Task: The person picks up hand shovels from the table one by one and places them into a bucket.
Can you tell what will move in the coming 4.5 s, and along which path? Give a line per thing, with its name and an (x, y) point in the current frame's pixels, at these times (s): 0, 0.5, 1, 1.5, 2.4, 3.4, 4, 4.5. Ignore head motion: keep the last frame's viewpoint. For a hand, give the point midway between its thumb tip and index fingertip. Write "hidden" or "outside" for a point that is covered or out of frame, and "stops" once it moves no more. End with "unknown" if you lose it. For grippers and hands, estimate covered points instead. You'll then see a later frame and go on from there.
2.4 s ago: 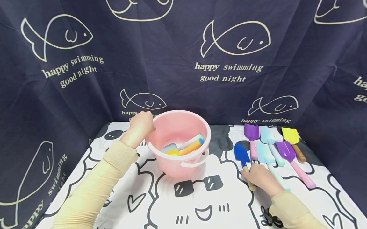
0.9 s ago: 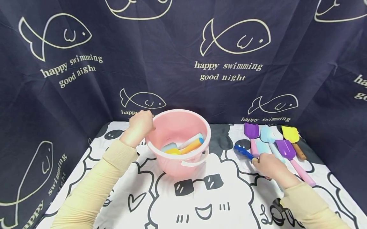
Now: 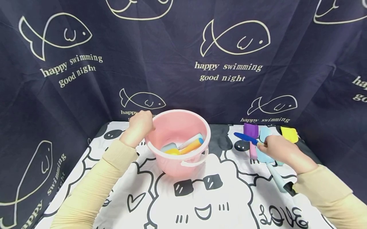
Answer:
dark blue shovel with wooden handle: (254, 141) (253, 131) (246, 124) (235, 118) (212, 124) (192, 130) (188, 132) (186, 135)
right hand: (269, 149) (266, 138) (261, 130) (250, 125) (226, 127) (202, 129) (196, 129) (194, 132)

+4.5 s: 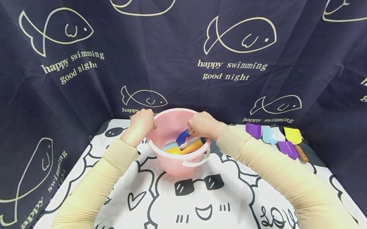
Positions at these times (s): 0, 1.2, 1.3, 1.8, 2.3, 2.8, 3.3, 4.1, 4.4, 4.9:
right hand: (196, 131) (200, 134) (202, 133) (211, 127) (228, 120) (245, 120) (256, 125) (261, 140) (262, 145) (261, 146)

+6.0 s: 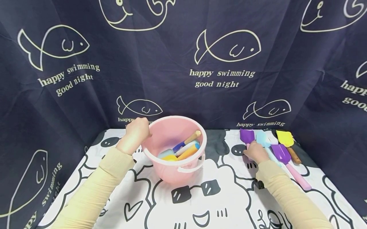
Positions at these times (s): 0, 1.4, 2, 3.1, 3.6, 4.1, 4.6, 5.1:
purple shovel with pink handle: (248, 144) hidden (252, 134) (249, 119) (238, 117) (224, 124) (209, 133) (196, 141)

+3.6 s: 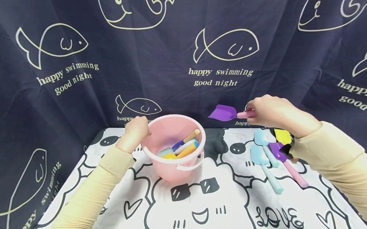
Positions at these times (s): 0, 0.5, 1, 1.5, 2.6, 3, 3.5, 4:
purple shovel with pink handle: (237, 115) (223, 122) (208, 131) (195, 139) (178, 150) (176, 153) stops
right hand: (254, 118) (242, 123) (227, 133) (208, 138) (186, 149) (183, 151) (182, 153) (181, 153)

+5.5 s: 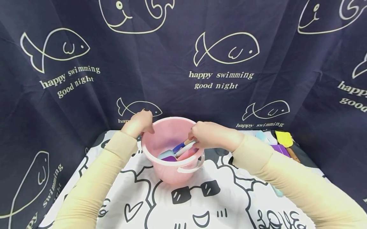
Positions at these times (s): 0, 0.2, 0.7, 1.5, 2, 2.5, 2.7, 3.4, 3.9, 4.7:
light blue shovel: (278, 191) (278, 191) (278, 191) (278, 191) (278, 191) (278, 191) (278, 191) (278, 191) (265, 169) (268, 167)
right hand: (197, 146) (204, 141) (223, 129) (255, 128) (267, 142) (273, 160) (275, 166) (276, 179) (275, 179) (279, 174)

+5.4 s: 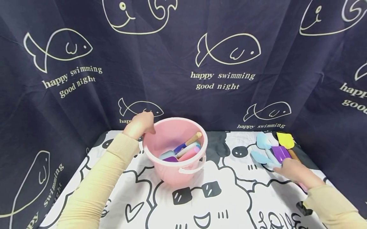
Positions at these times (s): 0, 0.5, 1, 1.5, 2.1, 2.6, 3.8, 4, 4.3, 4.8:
light blue shovel: (272, 163) (272, 151) (266, 140) (257, 128) (241, 119) (223, 121) (189, 139) (187, 141) (183, 147) (178, 150)
right hand: (284, 172) (285, 159) (280, 148) (272, 136) (259, 126) (240, 127) (203, 140) (200, 141) (195, 146) (190, 149)

